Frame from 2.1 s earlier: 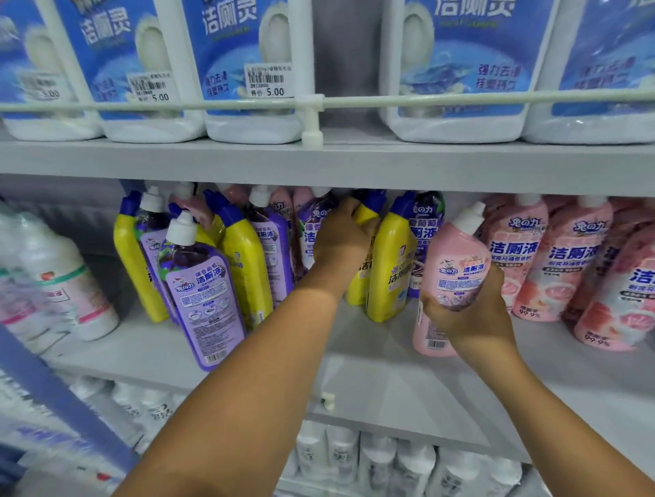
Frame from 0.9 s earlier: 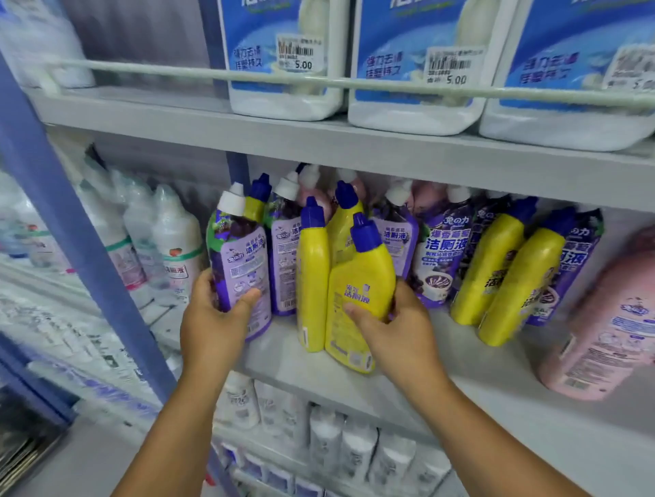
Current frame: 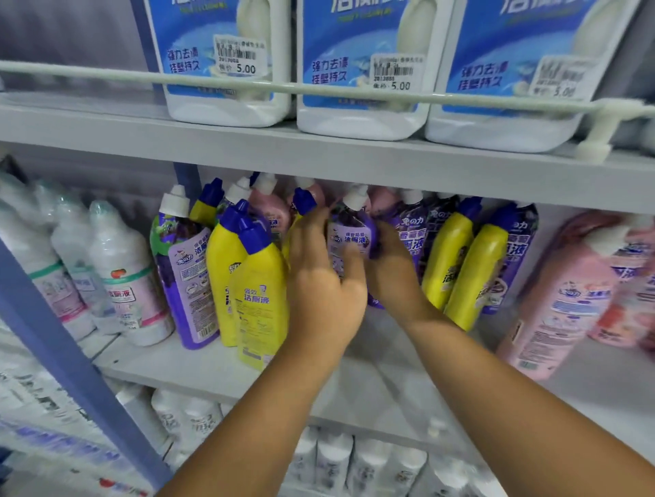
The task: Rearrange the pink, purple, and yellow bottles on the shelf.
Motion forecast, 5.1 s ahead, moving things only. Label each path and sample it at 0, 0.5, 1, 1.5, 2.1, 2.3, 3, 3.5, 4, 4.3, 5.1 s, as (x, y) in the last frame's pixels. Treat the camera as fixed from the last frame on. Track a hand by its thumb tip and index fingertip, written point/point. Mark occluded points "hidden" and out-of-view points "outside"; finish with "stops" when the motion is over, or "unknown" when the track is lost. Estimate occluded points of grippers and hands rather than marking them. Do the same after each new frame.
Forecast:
purple toilet cleaner bottle: (353, 241) (437, 277) (445, 277) (452, 270) stops
yellow bottle with blue cap: (300, 220) (308, 223) (304, 244) stops
pink toilet cleaner bottle: hidden (349, 241) (356, 241) (359, 280) (348, 301) (348, 298) (345, 297) (345, 297) (347, 301) (348, 302) (613, 355)
purple toilet cleaner bottle: (411, 231) (411, 231) (411, 231) (411, 231) (391, 252) (376, 248) (350, 235) stops
pink toilet cleaner bottle: (384, 201) (384, 201) (384, 201) (384, 201) (384, 201) (384, 210) (386, 239) (386, 245) (394, 294) (418, 299) outside
left hand: (348, 247)/(325, 216) (319, 237)/(290, 216) (360, 211)/(334, 190) (383, 247)/(359, 215) (371, 276)/(338, 225) (367, 285)/(337, 259) (367, 284)/(337, 262) (365, 286)/(337, 262) (365, 308)/(334, 275) (366, 338)/(347, 314) outside/(652, 359)
right hand: (340, 247)/(360, 229) (429, 269)/(448, 255) (436, 270)/(460, 259) (419, 286)/(444, 269) (402, 197)/(399, 197) (376, 201)/(382, 204) (380, 194)/(387, 200) (385, 199)/(392, 202) (387, 238)/(399, 245) (403, 294)/(427, 262) outside

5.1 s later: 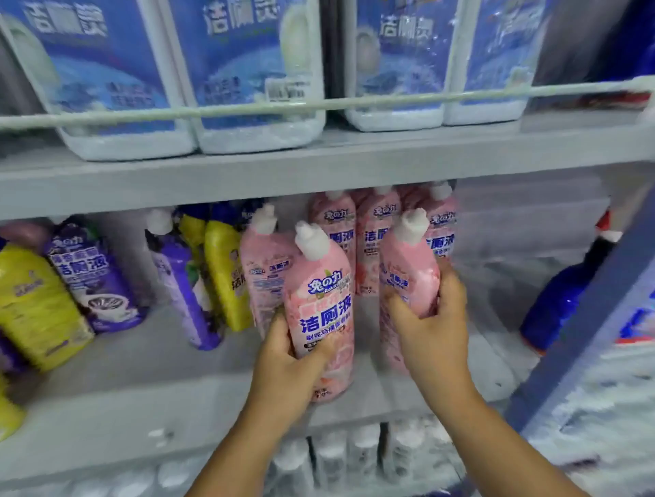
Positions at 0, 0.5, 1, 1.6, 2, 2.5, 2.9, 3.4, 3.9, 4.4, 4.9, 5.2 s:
yellow bottle with blue cap: outside outside outside outside outside outside outside outside outside (25, 293) outside outside
yellow bottle with blue cap: outside outside outside outside outside outside outside outside outside outside outside (47, 300)
pink toilet cleaner bottle: (319, 313) (339, 289) (336, 271) (336, 257) (336, 258) (337, 259) (345, 262) (345, 262) hidden hidden hidden hidden
pink toilet cleaner bottle: (408, 292) (401, 288) (393, 264) (390, 250) (389, 250) (391, 250) (397, 246) hidden hidden hidden hidden hidden
left hand: (335, 341)/(319, 311) (351, 319)/(343, 295) (347, 303)/(338, 289) (340, 290)/(321, 273) (330, 293)/(318, 274) (343, 286)/(327, 270) (279, 337)/(250, 316) outside outside outside outside (53, 331)/(46, 318)
right hand: (386, 293)/(420, 256) (394, 337)/(401, 276) (364, 315)/(414, 284) (370, 301)/(409, 282) (370, 295)/(411, 276) (373, 294)/(408, 274) (307, 335)/(324, 301) (96, 379)/(119, 342) outside (103, 293)/(134, 286) (98, 284)/(156, 273) (18, 299)/(74, 270)

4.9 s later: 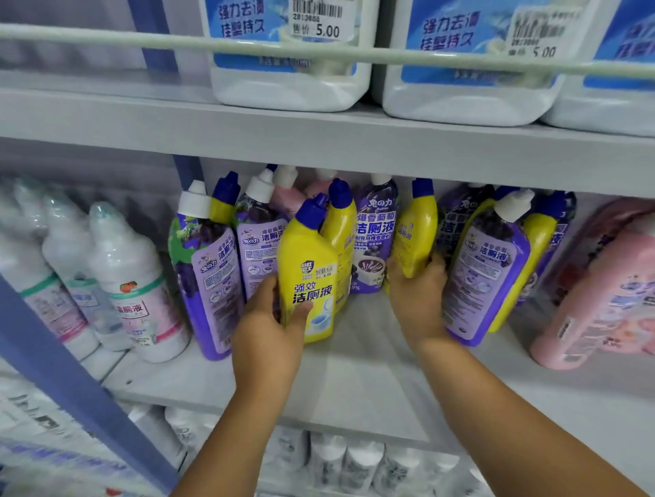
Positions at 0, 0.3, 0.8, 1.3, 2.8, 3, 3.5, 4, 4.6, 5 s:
purple toilet cleaner bottle: (208, 275) (208, 275) (208, 275) (206, 262) (195, 229) stops
yellow bottle with blue cap: (307, 272) (363, 262) (381, 249) (397, 252) stops
yellow bottle with blue cap: (341, 236) (341, 236) (341, 236) (341, 236) (354, 259) (361, 261) (432, 273) stops
purple toilet cleaner bottle: (261, 236) (261, 236) (271, 233) (264, 256) (228, 204) stops
pink toilet cleaner bottle: (288, 195) (288, 195) (288, 195) (288, 195) (306, 244) (312, 254) (252, 298) (248, 304) (255, 293) (325, 309)
pink toilet cleaner bottle: (322, 187) (322, 187) (322, 187) (322, 187) (322, 187) (322, 187) (318, 226) (312, 273) (335, 285) (429, 299)
left hand: (310, 298)/(285, 278) (356, 292)/(344, 277) (295, 232)/(254, 195) (225, 287)/(181, 273) (307, 181)/(304, 177) (300, 190)/(301, 191) (255, 237)/(255, 205) (243, 237)/(246, 201) (268, 332)/(242, 307) (352, 375)/(330, 337)
right hand: (388, 254)/(423, 253) (348, 256)/(377, 237) (359, 247)/(411, 216) (245, 246)/(266, 202) (357, 202)/(358, 187) (364, 197)/(362, 186) unknown

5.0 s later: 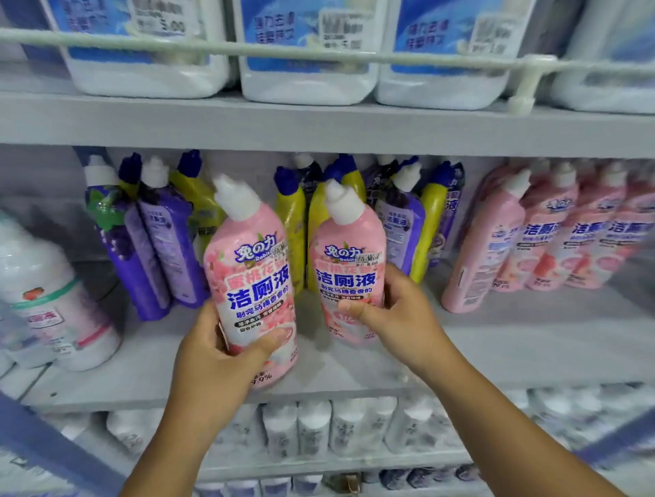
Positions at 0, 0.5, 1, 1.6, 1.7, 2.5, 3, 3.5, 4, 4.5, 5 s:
pink toilet cleaner bottle: (486, 246) (486, 246) (486, 246) (486, 246) (486, 246) (486, 246) (505, 245) (544, 256) (554, 251) (546, 248) (556, 248)
pink toilet cleaner bottle: (252, 287) (531, 296) (603, 269) (603, 251) (604, 247) stops
pink toilet cleaner bottle: (349, 266) outside outside outside outside outside outside (654, 247) (645, 246) (641, 246) (650, 246)
left hand: (282, 342)/(257, 311) (549, 350)/(528, 314) (611, 310)/(591, 274) (594, 287)/(592, 260) (596, 282)/(596, 256) (592, 283)/(590, 261) (502, 276)/(467, 250) (534, 305)/(512, 257) (544, 292)/(527, 264) (534, 280)/(523, 258) (552, 276)/(528, 258)
right hand: (343, 307)/(349, 273) (617, 327)/(625, 291) outside (634, 281)/outside (633, 274)/outside (643, 270)/outside (624, 279)/(654, 265) (641, 273)/outside (626, 282)/outside (625, 284)/outside (641, 281)/outside

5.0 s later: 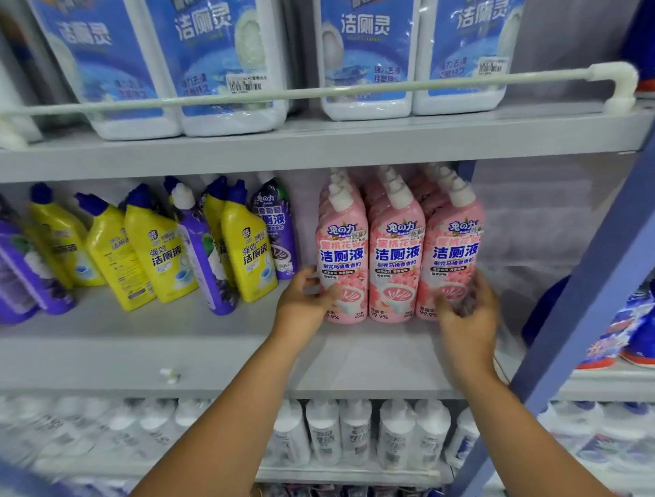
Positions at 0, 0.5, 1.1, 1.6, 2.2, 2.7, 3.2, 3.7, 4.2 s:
purple toilet cleaner bottle: (207, 251) (207, 251) (205, 249) (173, 244) (180, 248) stops
yellow bottle with blue cap: (248, 246) (248, 246) (228, 242) (188, 261) (71, 285) outside outside outside outside
yellow bottle with blue cap: (216, 215) (216, 215) (216, 215) (216, 215) (207, 238) (146, 258) outside outside outside
left hand: (342, 286)/(324, 269) (194, 289)/(173, 281) (216, 270)/(203, 243) (168, 255)/(162, 244) (124, 285)/(107, 271) (64, 288)/(53, 273) (4, 279)/outside outside (139, 220)/(118, 196)
right hand: (434, 290)/(464, 266) (268, 304)/(279, 280) (223, 258)/(245, 238) (187, 289)/(217, 258) (208, 236)/(226, 215) (195, 256)/(205, 240) (36, 267)/(62, 246) (59, 260)/(74, 250) (169, 246)/(186, 233)

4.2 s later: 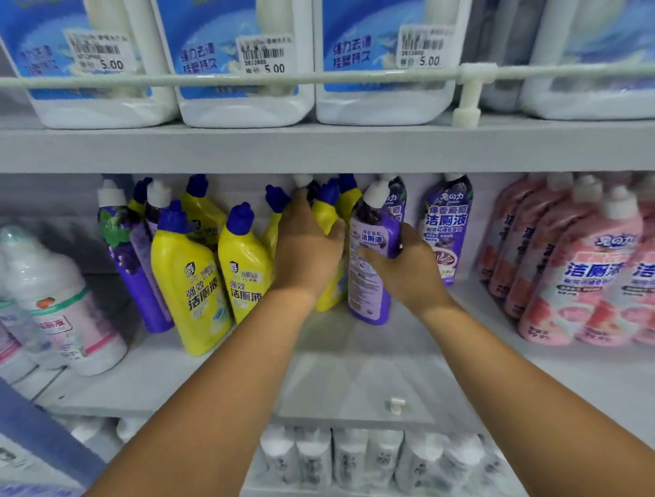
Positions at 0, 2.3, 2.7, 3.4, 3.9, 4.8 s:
purple toilet cleaner bottle: (372, 254) (416, 264) (460, 259) (460, 256) (462, 250) (440, 249)
purple toilet cleaner bottle: (305, 195) (334, 242) (377, 256) (395, 253) (378, 248) (392, 246)
left hand: (341, 219)/(310, 190) (355, 214)/(346, 198) (396, 214)/(387, 195) (397, 265)/(391, 248) (382, 248)/(374, 237) (395, 266)/(384, 248)
right hand: (366, 250)/(379, 235) (411, 252)/(423, 238) (459, 254)/(474, 224) (446, 294)/(466, 266) (450, 275)/(465, 254) (428, 284)/(457, 276)

